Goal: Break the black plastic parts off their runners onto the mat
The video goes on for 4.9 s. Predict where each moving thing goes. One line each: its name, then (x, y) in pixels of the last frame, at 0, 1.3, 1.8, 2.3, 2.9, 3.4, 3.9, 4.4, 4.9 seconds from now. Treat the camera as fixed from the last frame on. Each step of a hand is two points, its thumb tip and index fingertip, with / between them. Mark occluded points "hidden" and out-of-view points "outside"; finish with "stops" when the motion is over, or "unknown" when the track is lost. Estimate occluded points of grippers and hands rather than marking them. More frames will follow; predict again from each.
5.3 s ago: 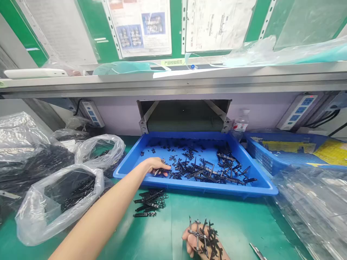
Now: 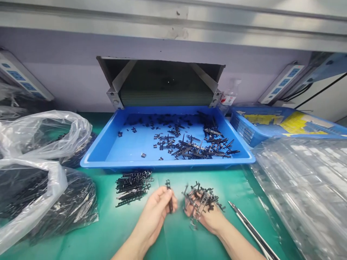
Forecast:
bunch of black plastic runners: (202, 199) (210, 191) (213, 190) (216, 189) (204, 200) (203, 195) (204, 209) (203, 204) (208, 193)
black runner with molded parts: hidden hidden hidden (186, 174) (182, 210) (186, 197) (186, 228) (184, 220) hidden
handful of black plastic strips: (169, 195) (183, 149) (173, 163) (156, 188) (158, 206) (153, 205) (164, 213) (163, 212) (153, 165)
left hand: (174, 192)/(173, 198) (190, 154)/(187, 157) (170, 144)/(164, 142) (178, 180)/(170, 185) (172, 203)/(171, 210) (160, 189)/(157, 197) (177, 216)/(172, 220) (176, 209)/(174, 219) (168, 164)/(164, 164)
right hand: (192, 201)/(188, 207) (200, 197)/(193, 192) (202, 196)/(194, 191) (206, 190)/(196, 187) (193, 202)/(190, 212) (192, 201)/(195, 217) (194, 223)/(197, 240) (193, 215)/(193, 230) (202, 202)/(195, 205)

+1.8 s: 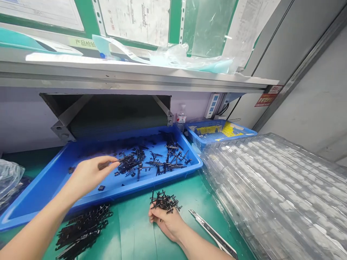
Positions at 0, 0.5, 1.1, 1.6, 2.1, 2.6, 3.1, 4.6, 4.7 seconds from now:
bunch of black plastic runners: (165, 201) (167, 200) (159, 215) (158, 210) (157, 224) (157, 219) (160, 206) (152, 224) (153, 219)
black runner with molded parts: hidden (135, 194) (136, 234) (142, 219) (137, 253) (136, 245) hidden hidden hidden
black runner with molded parts: hidden hidden hidden hidden hidden hidden hidden (137, 247) (144, 230)
handful of black plastic strips: (125, 187) (99, 218) (109, 242) (104, 245) (116, 249) (115, 247) (101, 195) (105, 254) (108, 252)
left hand: (121, 168)/(118, 167) (124, 202)/(120, 211) (121, 230)/(124, 240) (111, 220)/(109, 232) (125, 243)/(125, 251) (125, 235)/(127, 248) (117, 189)/(115, 190) (114, 241)/(120, 254) (112, 233)/(117, 242)
right hand: (152, 210)/(151, 209) (156, 204)/(153, 204) (146, 221)/(149, 234) (145, 221)/(153, 238) (143, 242)/outside (144, 235)/(150, 253) (153, 217)/(150, 223) (140, 236)/(147, 251) (142, 230)/(147, 245)

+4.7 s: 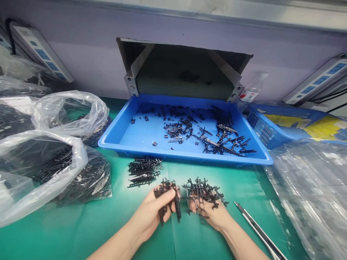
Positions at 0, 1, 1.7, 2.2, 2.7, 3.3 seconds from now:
bunch of black plastic runners: (206, 193) hidden (226, 187) (234, 184) (221, 185) (233, 190)
black plastic runners: hidden hidden hidden hidden (203, 171) (195, 173)
black runner with molded parts: (195, 196) (188, 195) hidden hidden hidden hidden
black runner with molded parts: hidden hidden (217, 139) (216, 126) (202, 199) (199, 212)
handful of black plastic strips: (167, 198) (164, 194) (157, 165) (150, 170) (143, 176) (143, 176)
left hand: (175, 188)/(174, 195) (172, 187)/(170, 187) (168, 159)/(162, 153) (213, 124)/(210, 132) (193, 191)/(187, 196) (186, 200)/(176, 207)

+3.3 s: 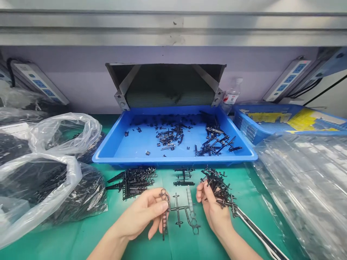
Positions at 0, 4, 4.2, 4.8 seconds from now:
black plastic runners: (184, 177) (184, 177) (184, 177) (183, 184)
left hand: (171, 202)/(165, 211) (136, 170)/(133, 173) (136, 168)/(135, 169) (162, 188)/(167, 179)
right hand: (205, 185)/(199, 189) (180, 188)/(184, 183) (195, 183)/(194, 178) (187, 188)/(186, 191)

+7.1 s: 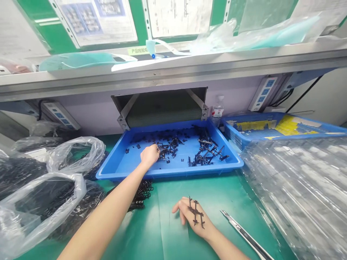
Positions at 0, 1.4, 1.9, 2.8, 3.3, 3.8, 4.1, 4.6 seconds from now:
black plastic runners: (196, 213) (197, 221) (197, 225) (195, 209) (189, 204) (194, 201) (194, 202) (191, 213)
black runner with molded parts: (163, 150) (183, 199) (169, 232) hidden hidden hidden hidden hidden
black runner with molded parts: hidden hidden hidden hidden (173, 145) (174, 189) (178, 195) (170, 211)
handful of black plastic strips: hidden (149, 209) (155, 216) (137, 188) hidden hidden hidden hidden
left hand: (160, 147)/(158, 151) (155, 198)/(154, 204) (164, 215)/(164, 223) (146, 184)/(134, 176) (171, 144)/(172, 146) (172, 208)/(181, 204) (161, 210)/(166, 212) (163, 207)/(162, 212)
right hand: (180, 200)/(177, 220) (177, 205)/(172, 209) (173, 232)/(169, 250) (179, 212)/(176, 219) (179, 206)/(174, 218) (184, 195)/(175, 196) (179, 202)/(175, 199) (172, 210)/(169, 211)

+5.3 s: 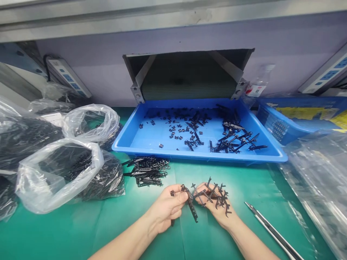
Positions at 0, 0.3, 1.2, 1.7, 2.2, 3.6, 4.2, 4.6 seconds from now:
black plastic runners: (215, 196) (212, 196) (219, 191) (229, 186) (215, 191) (222, 188) (225, 184) (221, 188)
black runner with molded parts: (193, 141) (193, 141) (193, 141) (193, 177) (196, 193) hidden hidden hidden
black runner with molded parts: hidden hidden hidden hidden hidden hidden (197, 124) (192, 177)
handful of black plastic strips: (173, 202) (179, 193) hidden hidden hidden hidden hidden hidden
handful of black plastic strips: hidden hidden hidden hidden (187, 197) (181, 126) (190, 125) (167, 173)
left hand: (191, 194)/(185, 197) (184, 186)/(181, 190) (190, 147)/(185, 143) (194, 172)/(190, 173) (189, 186)/(187, 191) (188, 131)/(184, 133) (193, 126)/(195, 124) (187, 174)/(178, 173)
right hand: (198, 196)/(198, 196) (196, 196)/(196, 198) (205, 192)/(203, 192) (217, 181)/(207, 178) (203, 197)/(197, 196) (215, 191)/(204, 189) (216, 187)/(206, 183) (210, 186)/(199, 178)

